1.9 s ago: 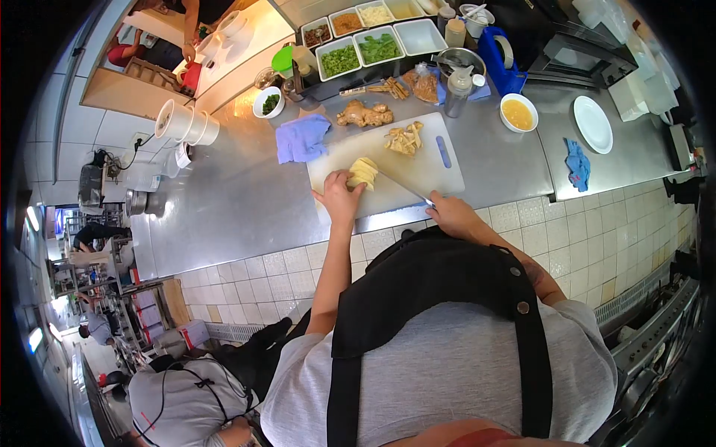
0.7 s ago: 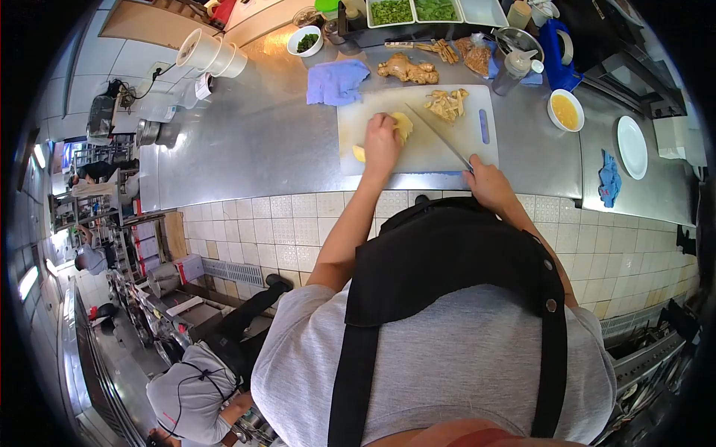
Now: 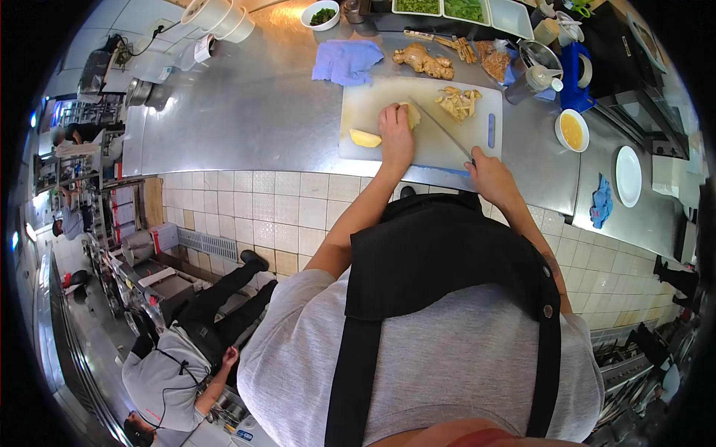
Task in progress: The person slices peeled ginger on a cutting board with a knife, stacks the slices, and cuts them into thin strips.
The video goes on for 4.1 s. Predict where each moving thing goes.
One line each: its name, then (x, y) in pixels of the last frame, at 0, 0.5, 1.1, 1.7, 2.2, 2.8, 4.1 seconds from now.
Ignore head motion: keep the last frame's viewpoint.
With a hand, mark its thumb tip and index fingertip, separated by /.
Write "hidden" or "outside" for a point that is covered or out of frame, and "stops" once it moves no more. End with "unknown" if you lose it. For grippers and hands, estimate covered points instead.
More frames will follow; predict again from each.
kitchen knife: (445, 133) (440, 130) (442, 133) (434, 124) (428, 116) (425, 117) (430, 122)
right hand: (467, 164)/(476, 161) (464, 161)/(473, 157) (466, 167)/(472, 161) (461, 156)/(466, 148) (454, 147)/(460, 140) (449, 147)/(456, 141) (454, 151)/(462, 145)

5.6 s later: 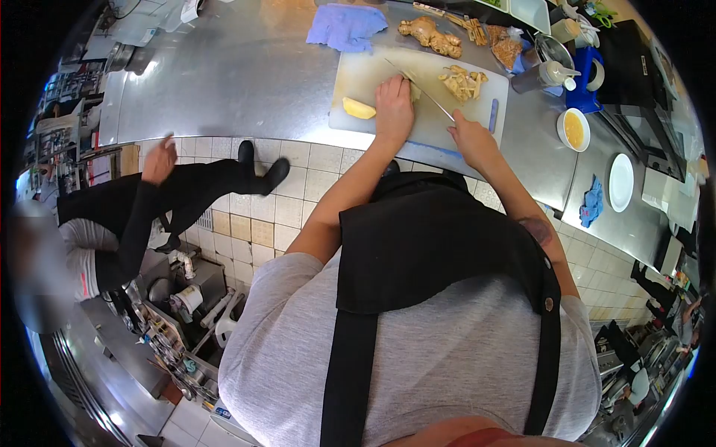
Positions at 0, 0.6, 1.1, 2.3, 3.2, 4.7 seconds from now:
kitchen knife: (427, 96) (436, 104) (429, 92) (426, 94) (422, 91) (445, 89)
left hand: (409, 97)/(408, 81) (405, 96)/(407, 81) (408, 96)/(407, 82) (408, 97)/(407, 81) (406, 97)/(407, 82) (399, 73)/(404, 67)
right hand: (450, 130)/(458, 124) (461, 136)/(469, 129) (452, 124)/(462, 117) (449, 126)/(457, 120) (444, 124)/(454, 119) (465, 125)/(477, 118)

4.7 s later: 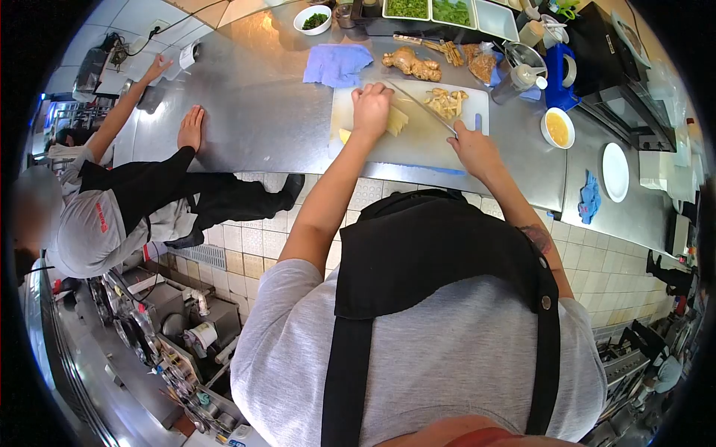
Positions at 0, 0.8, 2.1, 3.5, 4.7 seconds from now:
kitchen knife: (427, 111) (424, 122) (461, 136) (433, 130) (423, 124)
left hand: (386, 102)/(390, 96) (385, 104)/(399, 103) (384, 106)/(389, 92) (396, 117)/(396, 110) (395, 117)/(395, 111)
right hand: (450, 141)/(460, 133) (447, 144)/(453, 137) (474, 158)/(481, 151) (465, 170)/(469, 161) (457, 155)/(457, 149)

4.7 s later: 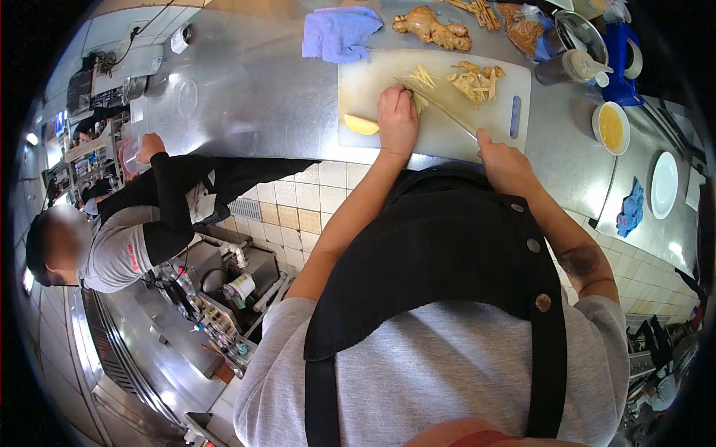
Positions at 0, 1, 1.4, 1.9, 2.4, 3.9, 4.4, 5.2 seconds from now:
kitchen knife: (445, 111) (425, 98) (433, 103) (415, 89) (427, 100) (427, 101) (416, 88) (409, 89)
right hand: (484, 153)/(486, 145) (461, 131)/(467, 123) (472, 140)/(478, 133) (454, 121)/(460, 111) (465, 135)/(472, 128) (463, 134)/(471, 126) (448, 118)/(456, 109) (440, 117)/(447, 108)

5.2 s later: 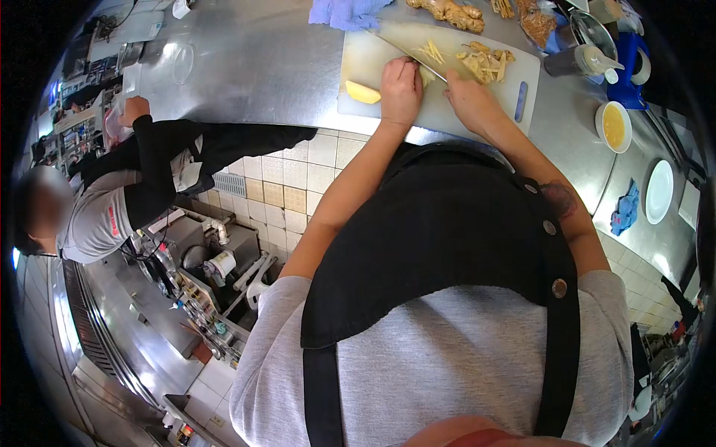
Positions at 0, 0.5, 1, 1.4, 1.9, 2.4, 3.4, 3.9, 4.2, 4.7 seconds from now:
kitchen knife: (417, 61) (429, 68) (433, 74) (417, 60) (429, 71) (425, 64) (427, 71) (417, 62) (425, 68) (413, 61)
right hand: (446, 92)/(454, 84) (463, 104)/(473, 96) (466, 110)/(475, 104) (449, 88)/(457, 78) (462, 109)/(471, 101) (457, 98)/(466, 90) (459, 105)/(469, 95) (446, 93)/(455, 86) (457, 103)/(466, 95) (444, 92)/(453, 86)

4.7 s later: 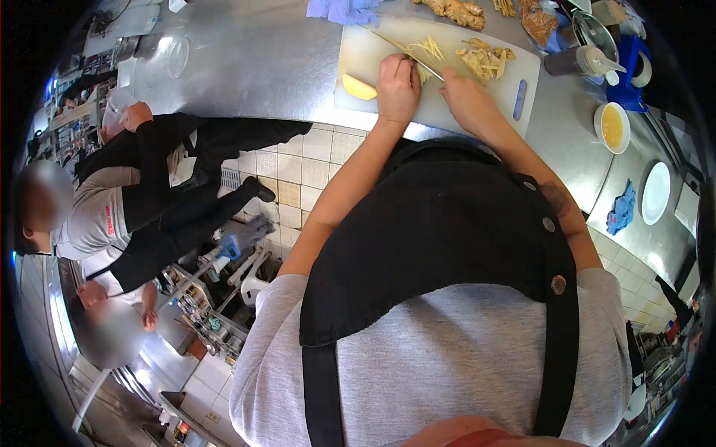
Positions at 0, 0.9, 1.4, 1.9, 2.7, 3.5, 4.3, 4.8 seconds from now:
kitchen knife: (412, 57) (410, 57) (425, 70) (420, 66) (420, 62) (414, 62) (422, 65) (430, 75)
right hand: (442, 89)/(452, 83) (439, 87)/(449, 78) (456, 108)/(466, 100) (453, 101)/(464, 93) (451, 98)/(461, 89) (446, 96)/(454, 87) (456, 104)/(466, 97) (462, 115)/(472, 109)

